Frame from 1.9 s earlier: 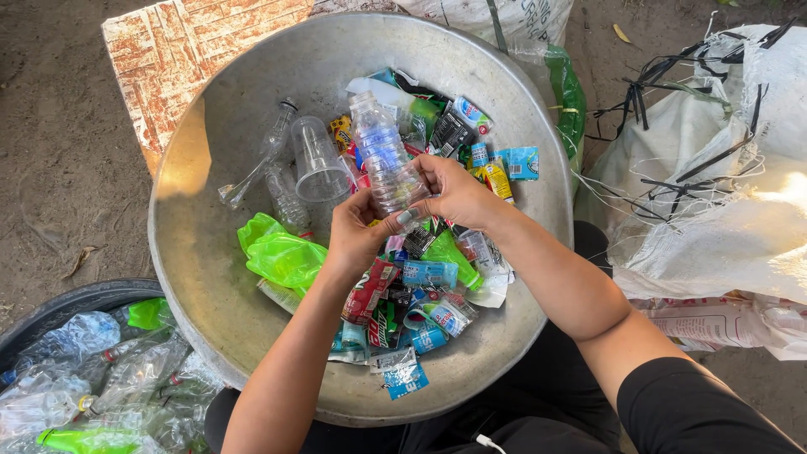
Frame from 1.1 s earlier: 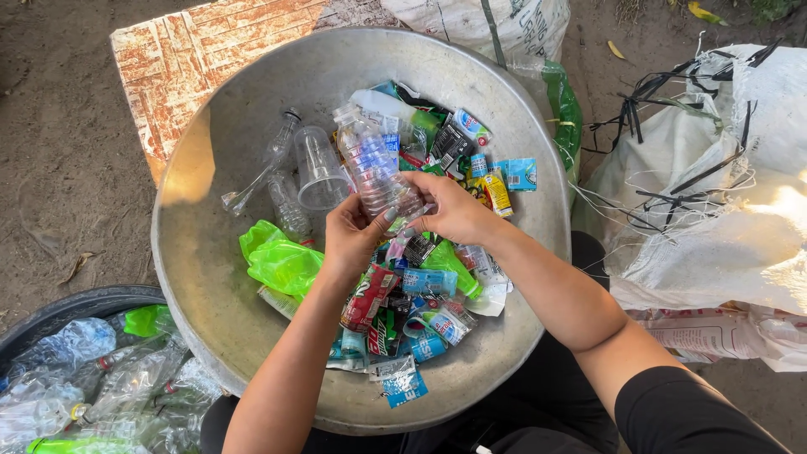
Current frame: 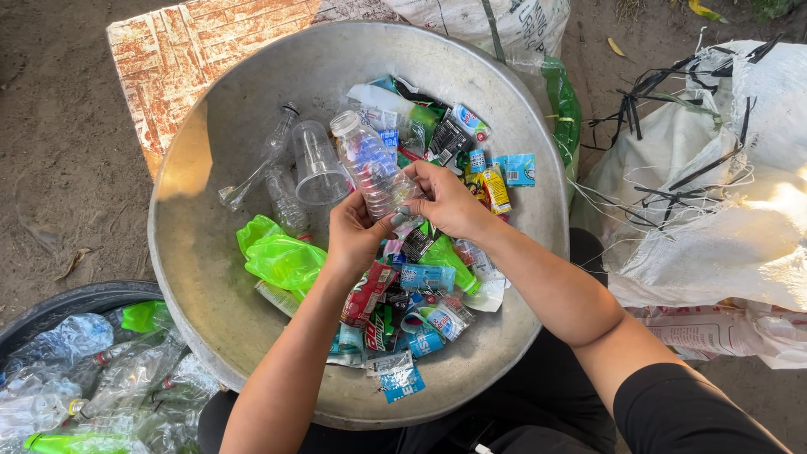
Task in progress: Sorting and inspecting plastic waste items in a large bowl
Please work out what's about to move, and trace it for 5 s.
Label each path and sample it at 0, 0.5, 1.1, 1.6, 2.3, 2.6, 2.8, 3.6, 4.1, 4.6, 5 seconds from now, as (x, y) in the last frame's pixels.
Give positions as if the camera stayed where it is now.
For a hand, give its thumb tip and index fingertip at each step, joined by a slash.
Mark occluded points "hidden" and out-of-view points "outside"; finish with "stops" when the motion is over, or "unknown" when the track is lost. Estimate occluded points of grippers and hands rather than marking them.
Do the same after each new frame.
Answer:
clear ribbed plastic bottle: (376, 170) (372, 165) (364, 166) (367, 164) (369, 164) (366, 168) (367, 170) (383, 173) (377, 183) (381, 186) (383, 188)
left hand: (405, 214)/(391, 202) (395, 209)/(382, 201) (391, 202)/(378, 193) (393, 206)/(379, 201) (395, 202)/(384, 198) (390, 204)/(380, 202) (390, 209)/(380, 206) (400, 209)/(394, 209) (379, 196)/(390, 217) (385, 202)/(395, 222) (383, 201)/(394, 227)
right hand: (395, 204)/(397, 178) (393, 200)/(389, 183) (396, 213)/(402, 209) (401, 205)/(400, 202) (399, 190)/(402, 197) (394, 197)/(402, 203) (394, 199)/(403, 210) (392, 194)/(396, 211) (386, 202)/(394, 222) stops

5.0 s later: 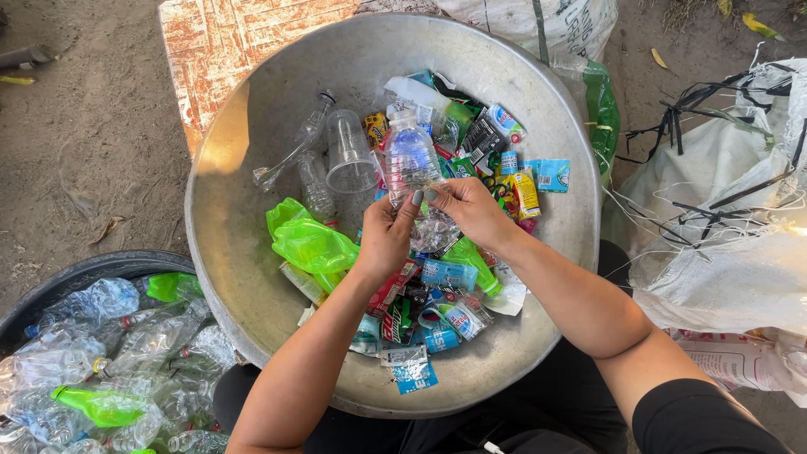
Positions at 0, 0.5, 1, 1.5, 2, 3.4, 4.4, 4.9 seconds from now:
clear ribbed plastic bottle: (417, 179) (414, 186) (410, 188) (417, 194) (423, 196) (428, 215) (431, 220) (436, 229)
left hand: (416, 193)/(423, 219) (410, 182)/(413, 210) (412, 188)/(417, 201) (417, 194)/(424, 209) (417, 187)/(418, 213) (386, 180)/(403, 200) (424, 190)/(414, 208) (428, 199)/(419, 217)
right hand: (423, 185)/(429, 217) (417, 193)/(432, 224) (418, 192)/(444, 225) (419, 177)/(439, 217) (424, 186)/(436, 217) (424, 197)/(434, 217) (422, 190)/(429, 220) (421, 182)/(437, 211)

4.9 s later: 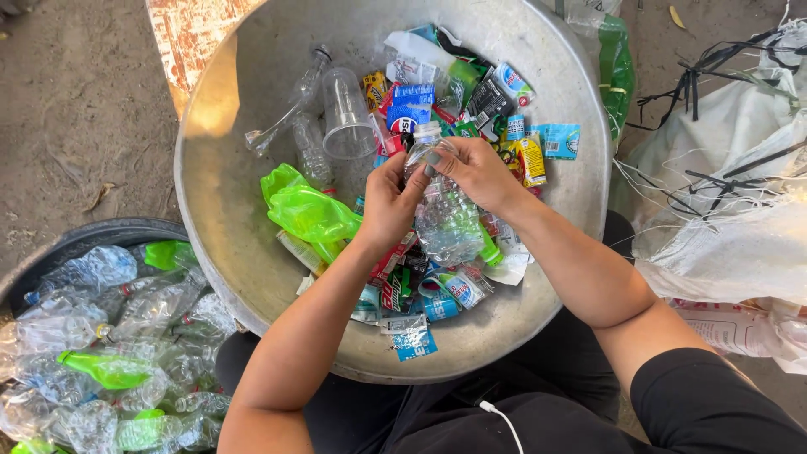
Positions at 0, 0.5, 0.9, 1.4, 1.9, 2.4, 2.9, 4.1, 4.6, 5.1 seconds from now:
clear ribbed plastic bottle: (441, 198) (450, 202) (442, 210) (442, 220) (443, 216) (452, 210) (437, 212) (445, 211) stops
left hand: (434, 166)/(423, 185) (432, 170)/(428, 163) (415, 163)/(424, 148) (435, 172)/(429, 166) (439, 168)/(421, 177) (439, 170)/(424, 193) (432, 165)/(418, 188) (428, 172)/(407, 202) (424, 169)/(404, 198) (424, 168)/(404, 195)
right hand: (427, 147)/(443, 179) (426, 153)/(449, 180) (418, 173)/(439, 191) (433, 152)/(443, 197) (437, 161)/(415, 173) (451, 144)/(448, 182) (433, 151)/(454, 192) (422, 168)/(451, 182) (421, 171)/(434, 166) (432, 155)/(436, 165)

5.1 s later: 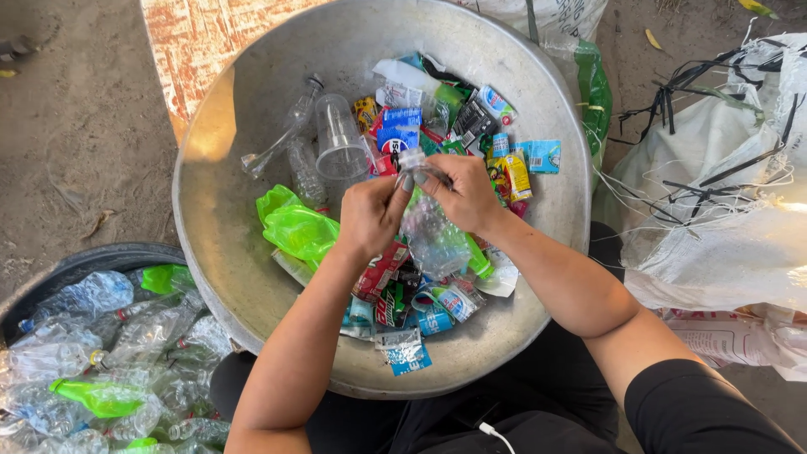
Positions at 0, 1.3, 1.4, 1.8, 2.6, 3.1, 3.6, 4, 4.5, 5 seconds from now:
clear ribbed plastic bottle: (431, 218) (363, 162) (363, 162) (360, 156) (372, 157) (392, 164) (394, 170) (422, 199) (435, 228) (435, 223)
green bottle neck piece: (474, 256) (471, 183) (475, 157) (432, 254) stops
yellow drink label: (516, 177) (516, 177) (502, 134) (504, 130) (500, 154) stops
light blue rolled label: hidden (445, 166) (447, 129) hidden hidden hidden hidden hidden hidden hidden
white label scrap: (501, 279) (505, 189) (495, 185) (489, 210) (474, 270) stops
left hand: (409, 182)/(392, 209) (356, 151)/(347, 163) (354, 151)/(346, 163) (352, 150)/(344, 159) (362, 153)/(356, 160) (385, 160)/(385, 157) (397, 163)/(394, 179) (424, 198)/(416, 209) (400, 188)/(412, 222) (415, 182)/(412, 215)
right hand: (417, 170)/(421, 180) (440, 258)/(415, 213) (445, 221)/(406, 177) (441, 161)/(437, 117) (425, 198)/(419, 196) (414, 187)/(408, 174) (405, 179)/(409, 181) (428, 151)/(424, 167) (418, 171)/(430, 198) (431, 170)/(410, 189)

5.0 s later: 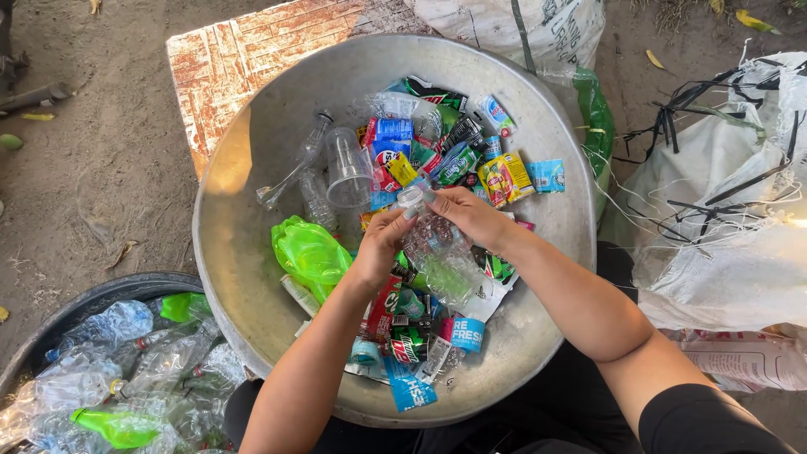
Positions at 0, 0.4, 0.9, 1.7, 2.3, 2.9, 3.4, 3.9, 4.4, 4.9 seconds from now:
clear ribbed plastic bottle: (438, 246) (444, 258) (437, 260) (437, 256) (431, 254) (431, 241) (421, 224) (422, 214) (422, 207) (402, 194)
left hand: (417, 208)/(415, 240) (427, 228)/(426, 234) (431, 230)/(431, 233) (425, 215)/(425, 224) (414, 208)/(413, 226) (415, 196)/(422, 216) (397, 192)/(406, 216) (406, 195)/(417, 211) (414, 206)/(413, 242) (399, 202)/(402, 233)
right hand: (433, 194)/(413, 212) (432, 211)/(414, 208) (429, 206)/(411, 228) (420, 197)/(417, 225) (422, 197)/(412, 215) (425, 190)/(430, 213) (415, 188)/(419, 209) (409, 199)/(423, 208) (432, 186)/(432, 209) (415, 201)/(424, 227)

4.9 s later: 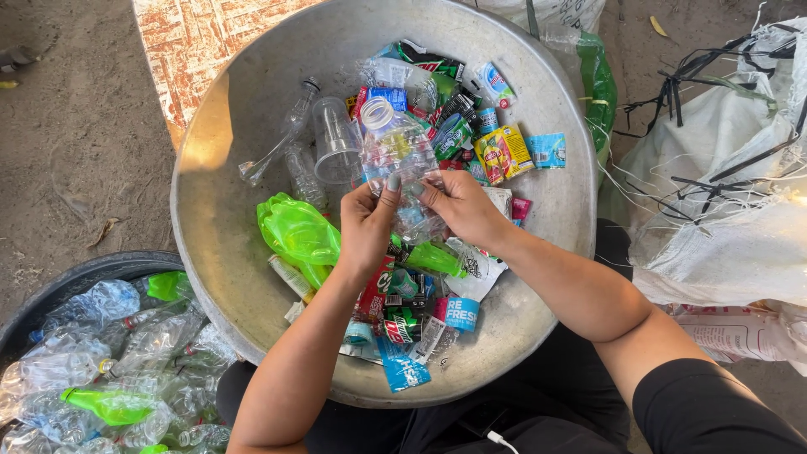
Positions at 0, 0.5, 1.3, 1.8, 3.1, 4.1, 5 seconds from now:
clear ribbed plastic bottle: (401, 170) (414, 150) (397, 144) (387, 167) (401, 174) (401, 174) (415, 183)
left hand: (398, 179)/(400, 213) (427, 199)/(432, 214) (406, 188)/(418, 182) (374, 167)/(389, 198) (391, 170)/(392, 203) (392, 169)/(395, 200) (401, 172)/(402, 211)
right hand: (415, 178)/(424, 206) (427, 168)/(428, 193) (411, 180)/(421, 197) (409, 195)/(428, 218) (424, 175)/(431, 190) (424, 174)/(431, 192) (425, 169)/(439, 194)

